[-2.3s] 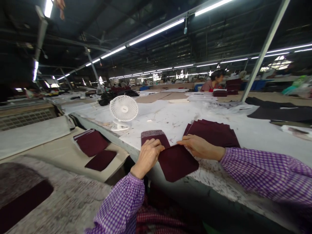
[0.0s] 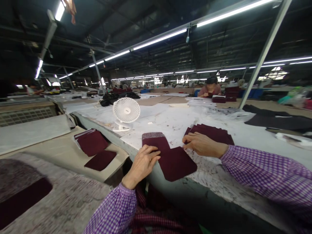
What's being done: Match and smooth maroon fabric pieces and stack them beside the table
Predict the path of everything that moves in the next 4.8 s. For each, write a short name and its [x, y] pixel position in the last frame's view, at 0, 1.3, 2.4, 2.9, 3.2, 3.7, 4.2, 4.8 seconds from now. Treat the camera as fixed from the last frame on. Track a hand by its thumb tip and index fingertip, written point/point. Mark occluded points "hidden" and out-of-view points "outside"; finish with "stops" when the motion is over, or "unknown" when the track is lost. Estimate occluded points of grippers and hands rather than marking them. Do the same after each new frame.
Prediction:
maroon fabric piece: [177, 163] [210, 137] stops
maroon fabric piece: [156, 141] [157, 141] [158, 142] [140, 138] [136, 138] [125, 137] [171, 155] [179, 168]
left hand: [160, 156]/[162, 152] [155, 144]/[156, 148] [156, 144]/[155, 153] [130, 134]/[131, 134] unknown
right hand: [191, 146]/[184, 149] [200, 116]/[198, 119] [164, 133]/[163, 137] [161, 150]/[158, 143] [161, 149]/[158, 143] [163, 136]/[166, 147] [178, 156]/[172, 144] [188, 148]/[184, 148]

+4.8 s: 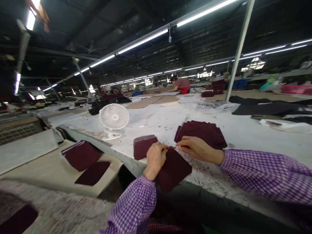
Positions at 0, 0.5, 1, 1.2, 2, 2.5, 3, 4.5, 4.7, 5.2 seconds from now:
maroon fabric piece: [173, 169] [172, 169] [173, 169] [174, 169] [172, 170] [172, 169] [171, 169] [169, 169] [169, 162] [169, 146]
left hand: [166, 149]/[168, 147] [168, 149]/[172, 150] [170, 150]/[172, 152] [169, 150]/[172, 151] [155, 155]/[157, 156] [153, 157]/[157, 156] [150, 157]/[153, 159] [155, 157]/[154, 152] [155, 155]/[156, 156] [157, 136]/[155, 140]
right hand: [180, 148]/[176, 147] [179, 151]/[176, 153] [178, 147]/[173, 147] [178, 149]/[174, 151] [179, 151]/[169, 152] [175, 151]/[161, 155] [166, 154]/[160, 158] [162, 152]/[163, 151] [164, 144]/[163, 143] [196, 134]/[195, 132]

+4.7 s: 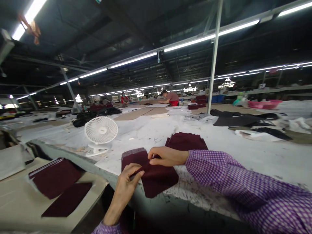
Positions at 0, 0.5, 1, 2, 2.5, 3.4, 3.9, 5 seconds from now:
maroon fabric piece: [158, 177] [158, 159] [182, 133] [126, 173] [114, 179] [126, 178] [131, 170] [122, 174]
left hand: [144, 170]/[145, 171] [145, 150]/[144, 153] [167, 138]/[165, 136] [86, 158]/[116, 150] [69, 165]/[102, 153] [62, 169]/[93, 157] [101, 170]/[109, 165] [102, 162]/[110, 157]
right hand: [153, 157]/[152, 156] [184, 145]/[182, 143] [187, 118]/[187, 117] [135, 149]/[133, 140] [126, 153]/[125, 143] [130, 152]/[128, 146] [137, 146]/[129, 140] [134, 152]/[129, 145]

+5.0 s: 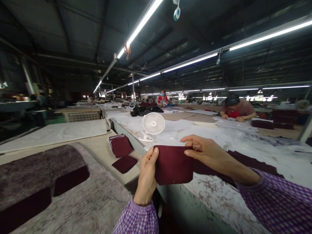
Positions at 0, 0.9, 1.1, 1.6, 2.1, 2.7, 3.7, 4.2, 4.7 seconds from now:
maroon fabric piece: [174, 164] [177, 158] [188, 150] [197, 147] [213, 151] [210, 164] [249, 170] stops
maroon fabric piece: [177, 158] [177, 158] [177, 158] [177, 158] [177, 158] [177, 158] [185, 160] [183, 161] [156, 156]
left hand: [161, 148]/[164, 147] [168, 150]/[169, 149] [193, 160]/[198, 155] [175, 158]/[177, 157] [182, 170]/[181, 167] [177, 168]/[180, 170] [181, 165]/[182, 167] [186, 166]/[186, 166] [148, 151]/[147, 151]
right hand: [186, 151]/[181, 143] [184, 143]/[176, 144] [187, 148]/[188, 155] [207, 144]/[201, 138] [207, 148]/[209, 151] [201, 156]/[204, 154] [217, 153]/[213, 154] [191, 167]/[192, 168] [190, 170]/[186, 164]

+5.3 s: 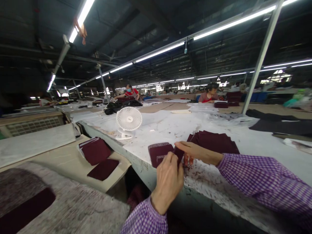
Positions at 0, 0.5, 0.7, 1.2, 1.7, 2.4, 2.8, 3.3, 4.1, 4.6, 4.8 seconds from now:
maroon fabric piece: [177, 156] [183, 181] [187, 180] [186, 181] [187, 182] [185, 181] [186, 181] [184, 180] stops
left hand: [179, 164]/[181, 163] [178, 151]/[179, 152] [179, 157]/[183, 157] [183, 158]/[188, 161] [183, 159]/[186, 162] [169, 162]/[171, 166] [168, 163]/[172, 164] [162, 163]/[165, 166] [160, 163]/[163, 165] [159, 162]/[163, 164] [159, 161]/[162, 160]
right hand: [175, 146]/[174, 149] [183, 164]/[175, 147] [188, 162]/[182, 150] [193, 162]/[189, 163] [192, 160]/[187, 162] [191, 160]/[183, 161] [191, 162]/[175, 162] [189, 162]/[173, 162] [187, 159]/[168, 165] [185, 159]/[166, 164] [180, 163]/[167, 159]

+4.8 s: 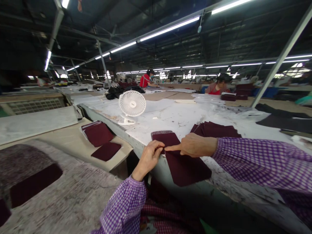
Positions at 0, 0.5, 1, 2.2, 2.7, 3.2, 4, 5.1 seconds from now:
maroon fabric piece: [187, 167] [201, 152] [218, 139] [224, 135] stops
maroon fabric piece: [166, 138] [166, 138] [166, 138] [171, 138] [156, 132] [131, 126] [182, 164] [193, 168]
left hand: [163, 148]/[166, 147] [169, 158]/[168, 149] [170, 147]/[170, 151] [165, 139]/[166, 146] [143, 131]/[145, 134] [128, 129]/[130, 136] [173, 143]/[172, 140] [184, 142]/[183, 146]
right hand: [184, 151]/[170, 147] [201, 140]/[200, 141] [204, 128]/[198, 127] [180, 125]/[175, 126] [170, 146]/[169, 139] [171, 146]/[168, 137] [192, 154]/[185, 139] [195, 156]/[186, 153]

